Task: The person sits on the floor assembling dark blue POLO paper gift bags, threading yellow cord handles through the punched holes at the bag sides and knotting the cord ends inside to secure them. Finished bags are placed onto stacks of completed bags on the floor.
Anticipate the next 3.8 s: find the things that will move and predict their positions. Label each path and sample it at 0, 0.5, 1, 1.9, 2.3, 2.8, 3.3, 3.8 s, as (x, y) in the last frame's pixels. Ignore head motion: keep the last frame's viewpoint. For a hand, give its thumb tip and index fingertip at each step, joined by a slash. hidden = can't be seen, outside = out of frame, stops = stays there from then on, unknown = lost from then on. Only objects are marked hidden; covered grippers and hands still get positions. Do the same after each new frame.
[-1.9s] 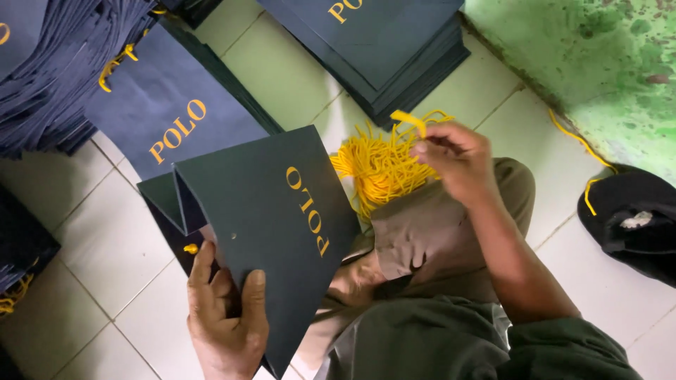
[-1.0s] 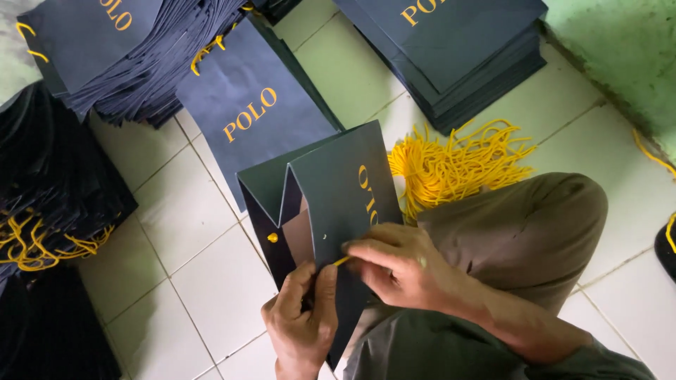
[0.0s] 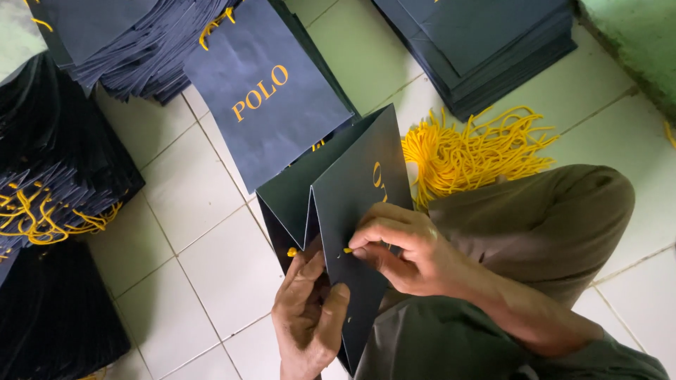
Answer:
dark blue POLO paper bag: (346, 211) (347, 209) (346, 210) (348, 227) (339, 227) (348, 232) (348, 225) (349, 221)
yellow cord handle: (348, 250) (345, 256) hidden hidden (350, 239) (341, 260) (338, 241) (337, 237)
left hand: (341, 298)/(339, 251) (350, 295)/(342, 246) (361, 294)/(353, 237) (365, 267)/(361, 255) (342, 250)/(346, 246) (316, 273)/(320, 266) (344, 247)/(341, 253) (350, 253)/(343, 252)
right hand: (362, 253)/(356, 252) (356, 251)/(354, 251) (363, 243)/(369, 245) (368, 259)/(378, 262) (377, 249)/(368, 227) (369, 248)/(370, 254) (361, 245)/(344, 244) (357, 245)/(336, 240)

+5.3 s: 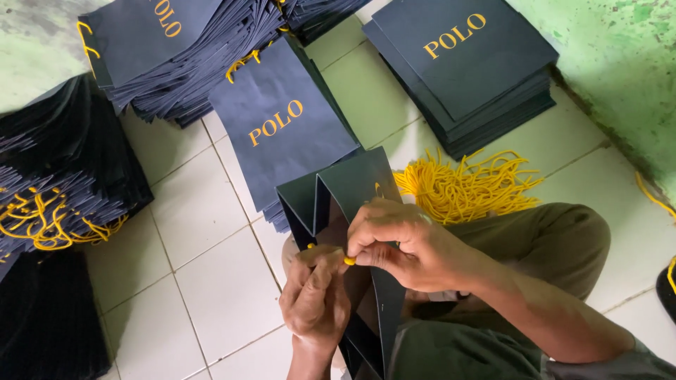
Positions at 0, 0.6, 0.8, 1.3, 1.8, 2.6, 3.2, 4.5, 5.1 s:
yellow cord handle: (350, 261) (351, 260) (351, 260) (352, 259) (351, 262) (356, 273) (354, 273) (360, 224) (393, 226)
left hand: (342, 260)/(341, 256) (350, 265)/(351, 254) (351, 261)/(344, 256) (344, 260)/(347, 265) (344, 283)/(335, 236) (351, 277)/(346, 275) (351, 277)/(340, 293) (353, 283)/(350, 274) (338, 289)/(334, 267)
right hand: (353, 260)/(356, 257) (350, 253)/(338, 267) (346, 254)/(352, 254) (356, 261)/(350, 255) (370, 254)/(366, 255) (371, 264)/(378, 268) (364, 260)/(375, 259) (391, 258)/(388, 251) (472, 235)/(474, 230)

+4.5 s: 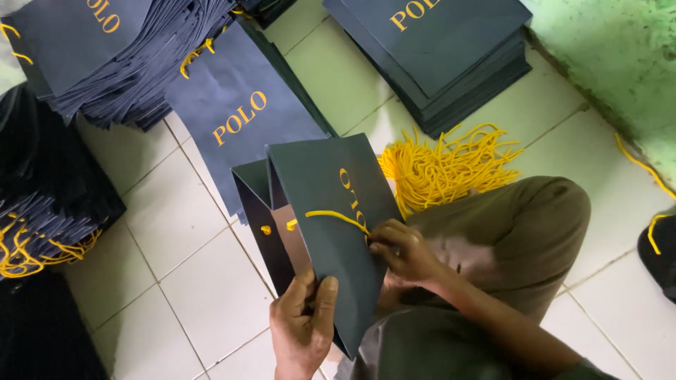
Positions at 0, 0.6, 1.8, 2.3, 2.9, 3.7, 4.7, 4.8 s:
dark blue POLO paper bag: (327, 227) (324, 231) (337, 221) (340, 222) (341, 217) (339, 211) (343, 219) (345, 220)
yellow cord handle: (340, 216) (378, 211) (365, 204) (368, 205) (380, 209) stops
left hand: (332, 285)/(329, 274) (317, 292)/(312, 268) (352, 302)/(352, 284) (362, 307)/(358, 281) (369, 312)/(365, 286) (373, 306)/(371, 283) (367, 292)/(372, 276) (369, 292)/(374, 277)
right hand: (375, 249)/(370, 241) (459, 214)/(461, 209) (368, 279)/(366, 275) (375, 280)/(367, 276) (378, 281)/(382, 280) (378, 272)/(387, 271) (380, 266)/(393, 271) (382, 276)/(390, 279)

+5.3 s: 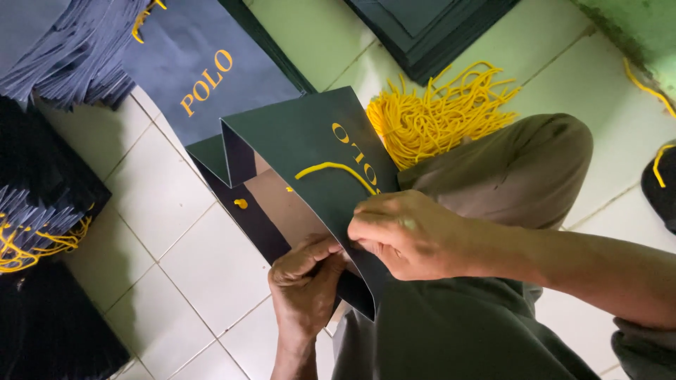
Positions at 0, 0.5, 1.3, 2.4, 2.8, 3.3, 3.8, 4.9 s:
dark blue POLO paper bag: (312, 190) (311, 187) (321, 185) (300, 181) (297, 183) (298, 186) (298, 189) (297, 183)
yellow cord handle: (346, 169) (345, 166) (330, 234) (321, 219) (327, 228) (328, 234) (320, 236) (335, 146)
left hand: (348, 254)/(349, 241) (343, 247)/(347, 248) (298, 242)/(302, 234) (328, 231)/(319, 228) (319, 226)/(313, 236) (335, 238)/(324, 236) (312, 234)/(302, 240) (337, 252)/(328, 252)
right hand: (363, 239)/(362, 240) (373, 233)/(357, 234) (368, 239)/(363, 241) (336, 221)/(322, 219) (341, 231)/(337, 229) (337, 239)/(338, 235) (337, 240)/(341, 242) (365, 247)/(340, 255)

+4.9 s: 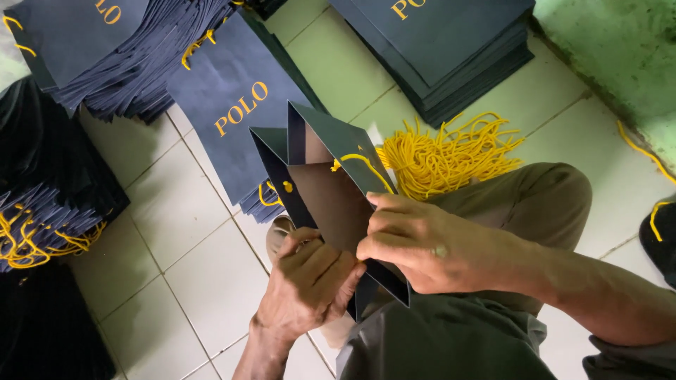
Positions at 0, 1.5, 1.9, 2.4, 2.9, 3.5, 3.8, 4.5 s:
dark blue POLO paper bag: (333, 195) (345, 187) (350, 200) (358, 199) (281, 236) (222, 246) (313, 186) (330, 144)
yellow cord handle: (370, 167) (359, 175) (410, 139) (349, 144) (218, 59) (160, 123) (153, 158) hidden
left hand: (360, 262)/(351, 262) (385, 271)/(341, 242) (348, 256)/(319, 226) (318, 197)/(305, 179) (241, 100)/(183, 62) (145, 153)/(112, 140) (156, 134)/(100, 137) (307, 223)/(311, 205)
right hand: (388, 258)/(367, 261) (374, 231)/(357, 214) (434, 174)/(428, 170) (343, 178)/(323, 141) (232, 57)/(239, 10) (286, 134)/(257, 52) (343, 114)/(334, 81) unknown

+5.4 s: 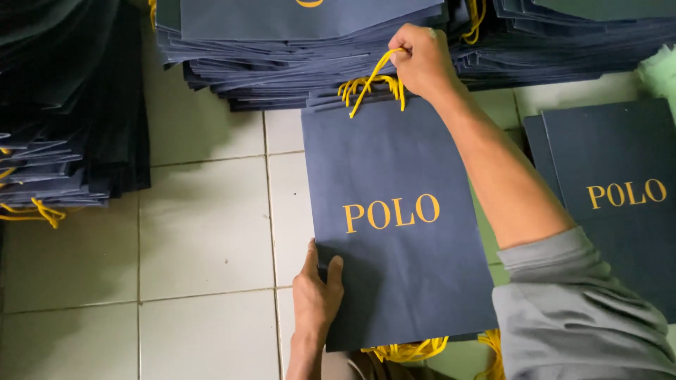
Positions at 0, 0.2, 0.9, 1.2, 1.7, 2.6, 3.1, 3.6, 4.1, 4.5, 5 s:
dark blue POLO paper bag: (393, 216) (398, 217) (419, 234) (440, 240) (454, 253) stops
yellow cord handle: (389, 57) (392, 66) (433, 81) stops
dark blue POLO paper bag: (623, 195) (623, 195) (623, 195) (623, 195) (611, 178) (584, 270) (578, 358) outside outside outside outside
left hand: (334, 263)/(311, 243) (337, 260)/(312, 238) (375, 330)/(321, 269) (378, 333)/(328, 274) outside (619, 296)/(577, 265) outside outside outside outside outside
right hand: (399, 55)/(394, 46) (416, 84)/(402, 62) (463, 318)/(479, 254) (459, 311)/(471, 260) (555, 264)/(589, 254) outside/(543, 373) outside/(570, 370) outside outside outside (487, 323)/(492, 319)

